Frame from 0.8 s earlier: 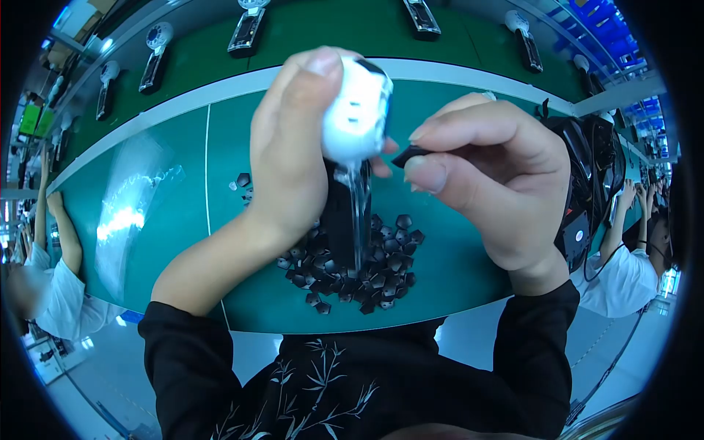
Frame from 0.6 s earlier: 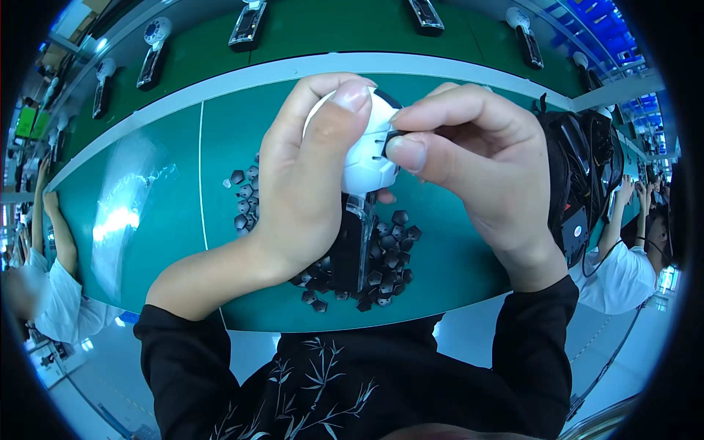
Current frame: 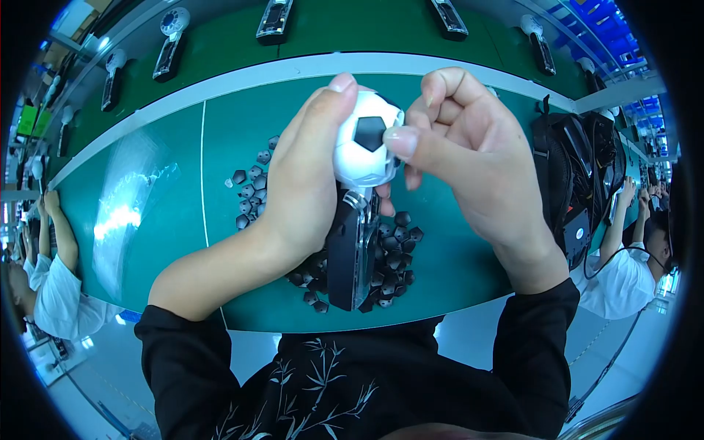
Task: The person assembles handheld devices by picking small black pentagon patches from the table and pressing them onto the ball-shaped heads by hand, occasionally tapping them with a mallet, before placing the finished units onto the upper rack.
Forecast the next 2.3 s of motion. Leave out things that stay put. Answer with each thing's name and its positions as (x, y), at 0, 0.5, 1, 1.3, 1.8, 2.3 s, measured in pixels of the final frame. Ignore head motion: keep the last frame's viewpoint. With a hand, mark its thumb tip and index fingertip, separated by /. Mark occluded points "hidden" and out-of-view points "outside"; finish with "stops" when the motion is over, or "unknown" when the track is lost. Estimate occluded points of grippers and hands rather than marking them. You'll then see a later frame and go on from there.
handheld device with white ball-shaped head and black handle: (357, 192) (393, 197) (419, 177) (365, 130) (272, 113) (256, 115)
small black pentagon patch: (370, 133) (403, 126) (428, 103) (318, 34) hidden hidden
left hand: (364, 93)/(390, 114) (350, 137)/(386, 67) (422, 161)/(391, 67) (352, 63)/(339, 12) (282, 20)/(358, 34) (289, 25)/(368, 46)
right hand: (399, 147)/(406, 96) (379, 230)/(375, 82) (445, 166)/(405, 82) (379, 185)/(373, 149) (360, 223)/(357, 201) (361, 246)/(359, 229)

